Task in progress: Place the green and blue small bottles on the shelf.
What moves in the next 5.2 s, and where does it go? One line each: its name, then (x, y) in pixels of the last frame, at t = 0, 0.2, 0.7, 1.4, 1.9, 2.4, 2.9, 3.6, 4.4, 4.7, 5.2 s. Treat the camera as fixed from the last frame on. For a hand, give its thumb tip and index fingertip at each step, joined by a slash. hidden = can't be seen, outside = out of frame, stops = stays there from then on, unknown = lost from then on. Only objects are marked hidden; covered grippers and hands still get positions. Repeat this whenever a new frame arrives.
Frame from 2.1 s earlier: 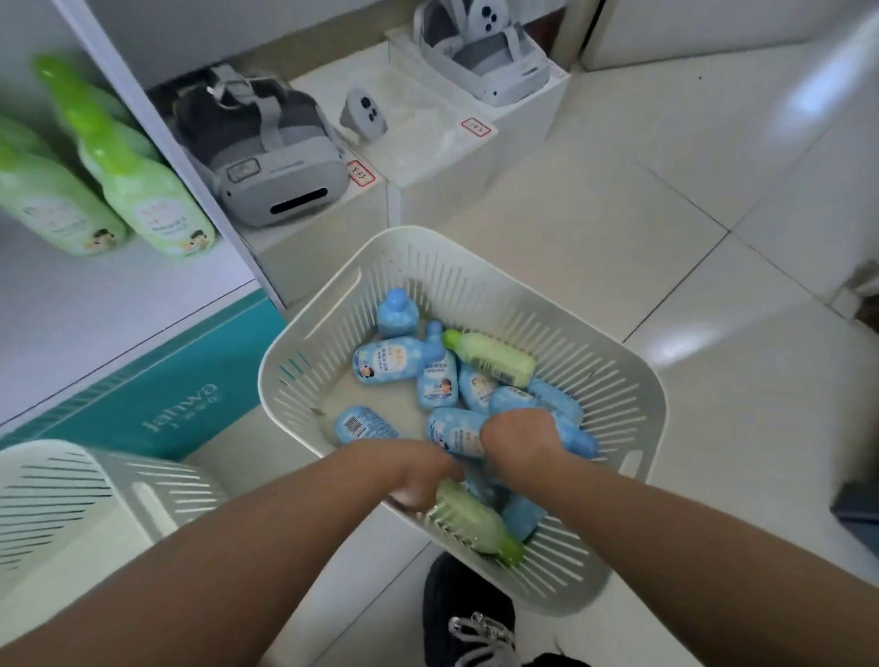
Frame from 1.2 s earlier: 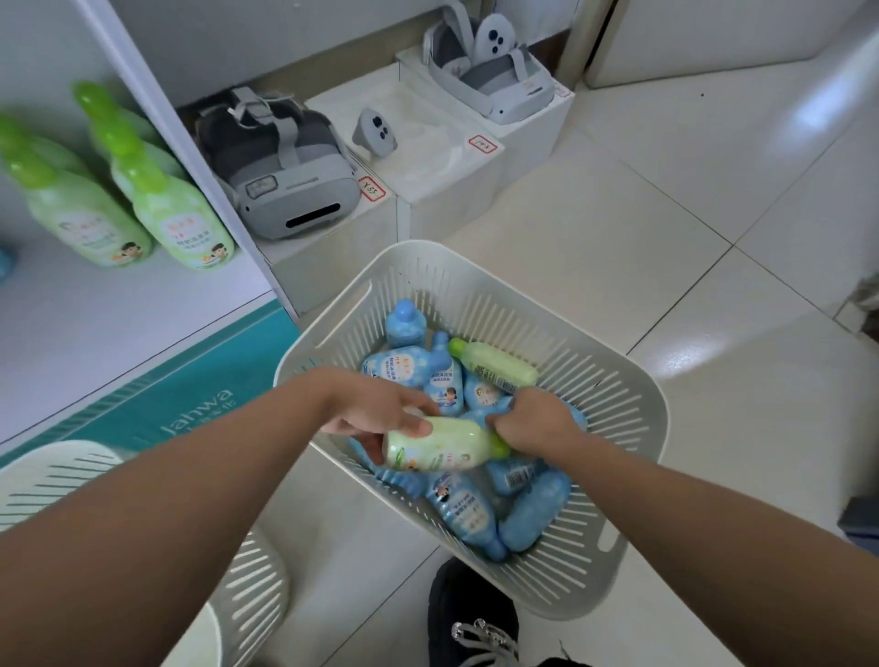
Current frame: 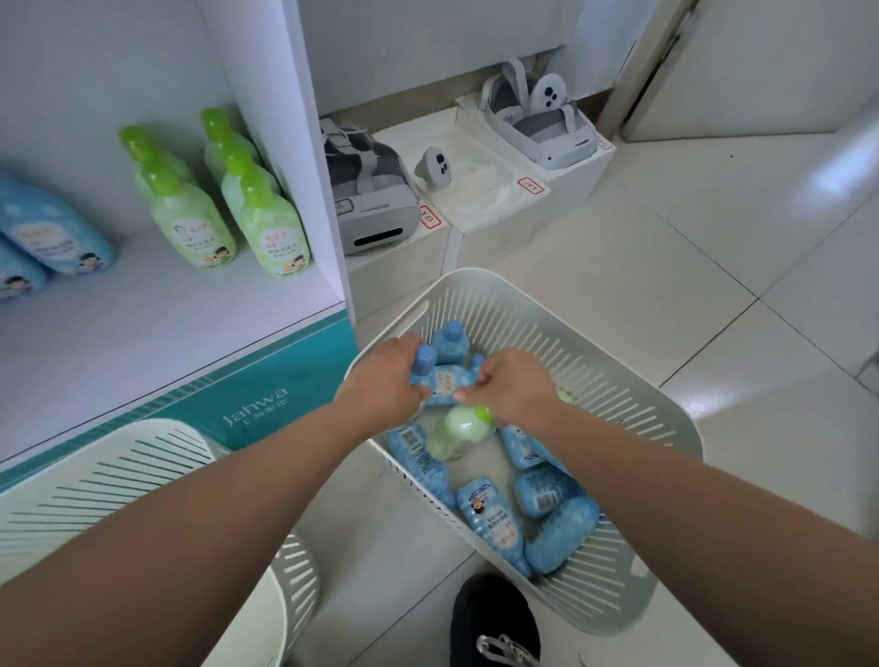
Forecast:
small green bottle: (460, 429) (470, 442) (460, 449) (449, 384) (270, 362) (151, 339) (141, 319) (136, 316) (233, 265) (223, 253) (215, 251)
small blue bottle: (423, 371) (425, 386) (430, 424) (392, 364) (250, 346) (115, 337) (34, 329) (23, 331) outside stops
left hand: (425, 385)/(419, 358) (426, 398)/(421, 369) (437, 401)/(425, 380) (379, 364)/(372, 329) (123, 356)/(117, 295) outside outside outside outside (45, 336)/(55, 294) (73, 350)/(95, 313)
right hand: (451, 392)/(480, 394) (474, 434)/(492, 427) (458, 422)/(460, 405) (450, 359)/(468, 349) (212, 321)/(257, 321) (73, 299)/(111, 305) (54, 276)/(95, 270) (52, 274)/(82, 267) (175, 227)/(194, 223) (168, 213)/(183, 201) (172, 214)/(176, 182)

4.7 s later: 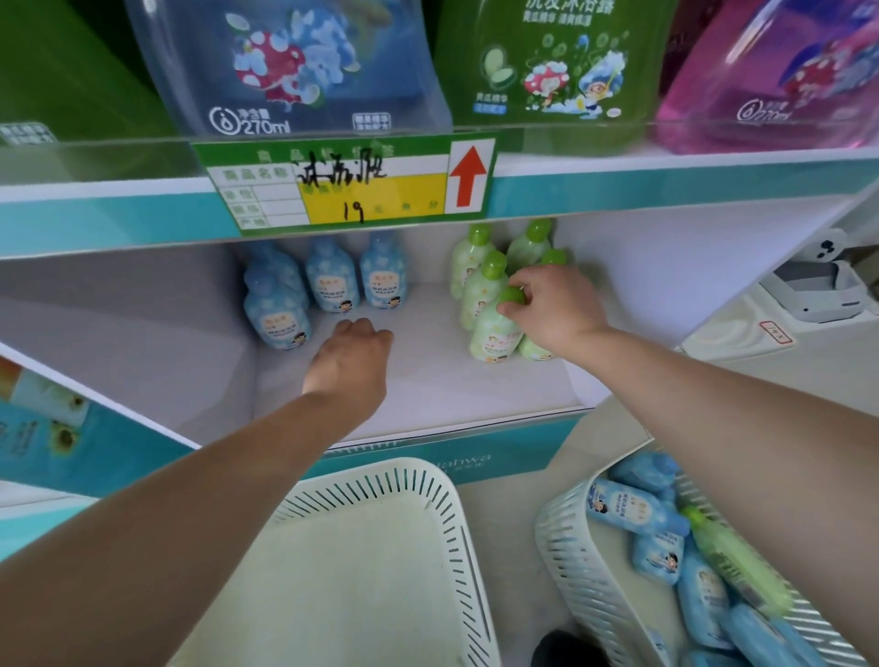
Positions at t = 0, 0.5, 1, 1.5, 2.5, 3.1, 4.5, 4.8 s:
small green bottle: (739, 562) (739, 562) (739, 562) (739, 562) (671, 545) (722, 582) (552, 379) (556, 368)
small blue bottle: (632, 507) (632, 507) (632, 507) (632, 507) (570, 511) (648, 542) (403, 406) (406, 398)
left hand: (371, 362)/(383, 329) (390, 382)/(407, 354) (528, 435)/(547, 405) (644, 524)/(652, 512) (613, 557)/(633, 540) (679, 543)/(678, 512) (401, 394)/(397, 359) (405, 384)/(401, 351)
right hand: (497, 299)/(506, 289) (506, 303)/(512, 276) (669, 476)/(661, 469) (743, 594)/(747, 578) (672, 559)/(680, 521) (701, 557)/(708, 535) (549, 353)/(583, 360) (563, 336)/(592, 334)

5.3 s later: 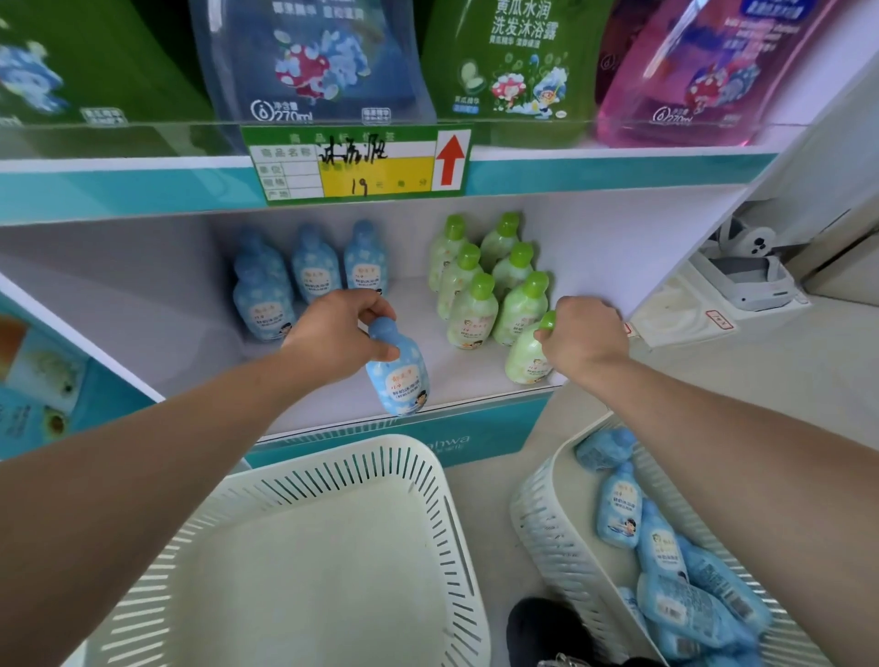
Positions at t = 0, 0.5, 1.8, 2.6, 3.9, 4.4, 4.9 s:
small blue bottle: (396, 369) (400, 363) (407, 290) (411, 262) stops
small blue bottle: (569, 553) (569, 553) (569, 553) (569, 553) (569, 553) (569, 553) (548, 522)
small blue bottle: (687, 609) (687, 609) (687, 609) (687, 609) (687, 609) (668, 602) (653, 574)
left hand: (399, 353)/(396, 324) (402, 348)/(403, 317) (406, 272)/(412, 253) (412, 229)/(410, 217) (626, 433)/(617, 418) (609, 584)/(596, 561) (580, 584)/(588, 570)
right hand: (540, 327)/(563, 317) (540, 325)/(561, 312) (487, 362)/(495, 363) (484, 366)/(488, 369) (673, 519)/(675, 510) (700, 622)/(696, 586) (653, 592)/(672, 557)

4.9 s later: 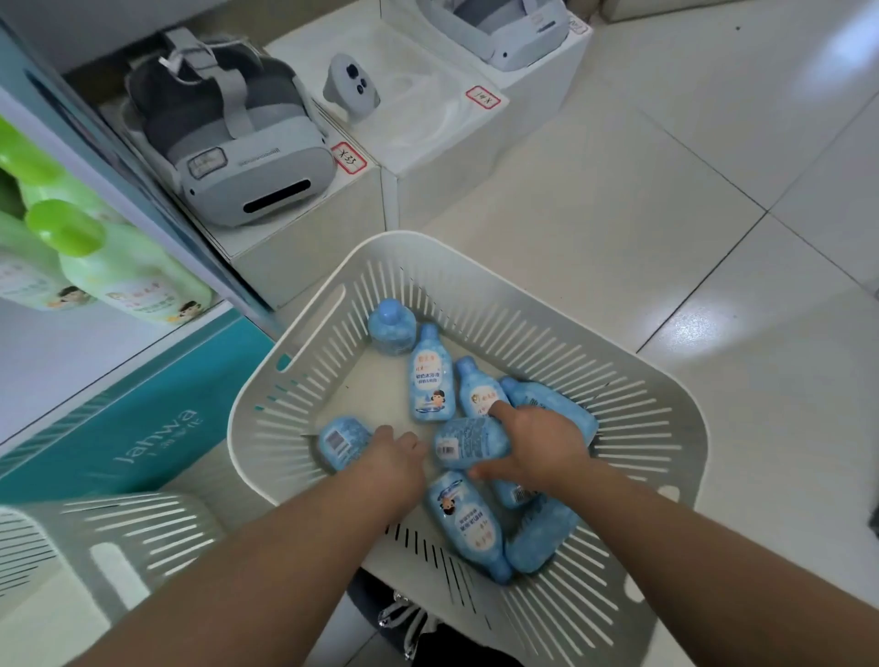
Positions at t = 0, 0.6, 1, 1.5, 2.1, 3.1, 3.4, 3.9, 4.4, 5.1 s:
small blue bottle: (352, 446) (366, 437) (327, 408) outside outside outside outside outside outside outside
small blue bottle: (474, 441) (443, 433) (421, 395) (172, 425) outside outside outside outside outside outside
left hand: (396, 497)/(413, 469) (351, 407)/(365, 395) (273, 382)/(312, 353) outside outside outside outside outside outside outside
right hand: (466, 469)/(490, 413) (437, 437)/(444, 408) (401, 396)/(414, 366) (0, 459)/(59, 412) outside outside outside outside outside outside

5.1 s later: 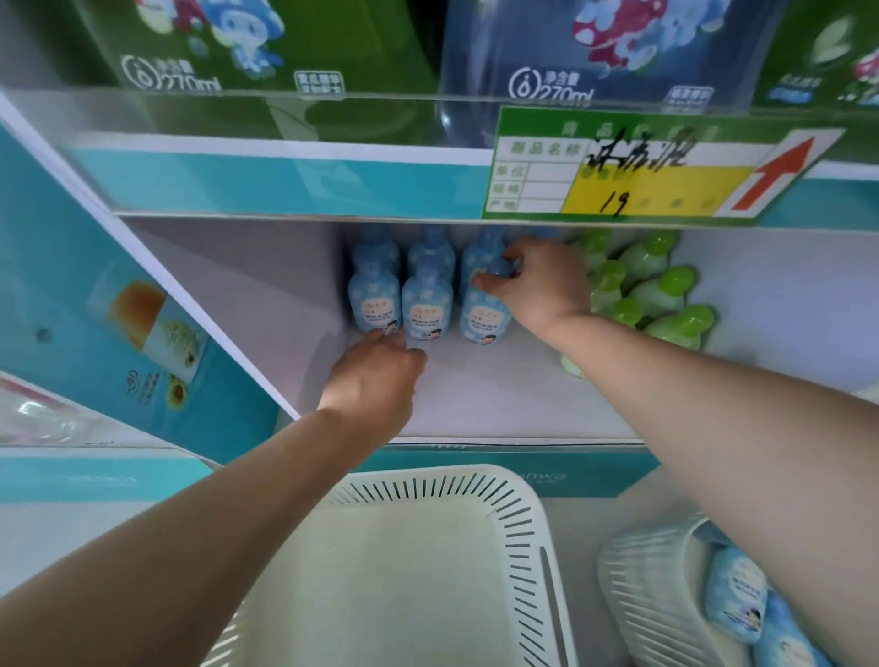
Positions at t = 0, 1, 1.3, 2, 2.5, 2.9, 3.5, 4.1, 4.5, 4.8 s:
small blue bottle: outside outside outside outside outside outside outside outside (859, 649) (696, 547)
small blue bottle: outside outside outside outside outside outside outside outside outside (794, 566)
left hand: (408, 374)/(416, 353) (450, 399)/(457, 377) (588, 443)/(601, 420) outside outside outside outside/(843, 654) outside outside/(853, 542) (713, 464)/(699, 438)
right hand: (478, 272)/(498, 268) (508, 304)/(520, 276) (668, 441)/(668, 414) outside outside outside outside outside outside (776, 514)/(845, 550)

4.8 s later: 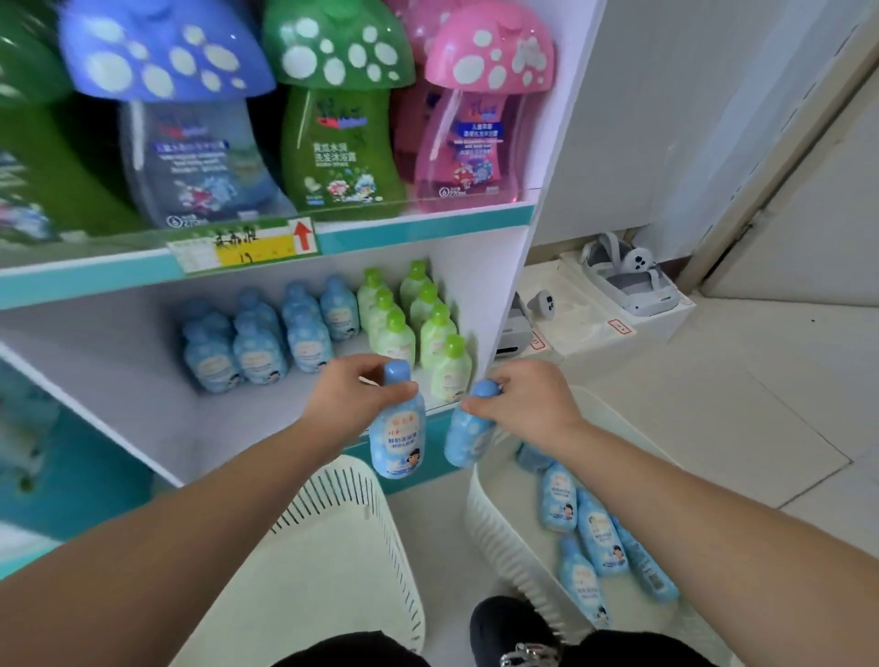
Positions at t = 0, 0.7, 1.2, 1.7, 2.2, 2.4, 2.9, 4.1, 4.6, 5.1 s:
small blue bottle: (397, 426) (287, 406) (274, 398) (253, 399) (222, 395) (211, 394) (213, 389) hidden hidden hidden
small blue bottle: (471, 426) (352, 351) (347, 331) (348, 336) (347, 333) (347, 333) (347, 333) (347, 333) hidden hidden
small blue bottle: (558, 496) (558, 496) (558, 496) (558, 496) (558, 496) (558, 496) (558, 496) (558, 496) (563, 493) (553, 534)
small blue bottle: (600, 534) (600, 534) (600, 534) (600, 534) (600, 534) (600, 534) (600, 534) (600, 534) (593, 529) (605, 593)
left hand: (416, 385)/(408, 373) (308, 377)/(292, 362) (295, 374)/(282, 360) (280, 381)/(265, 364) (224, 366)/(217, 363) (201, 363)/(196, 361) (190, 361)/(188, 354) (563, 460)/(562, 450) (566, 504)/(551, 485) (576, 528)/(563, 494)
right hand: (462, 403)/(496, 409) (350, 334)/(371, 337) (334, 310)/(355, 303) (336, 310)/(354, 304) (333, 311)/(348, 300) (336, 330)/(346, 318) (342, 353)/(349, 349) (607, 495)/(611, 500) (587, 528)/(583, 500) (580, 530)/(581, 532)

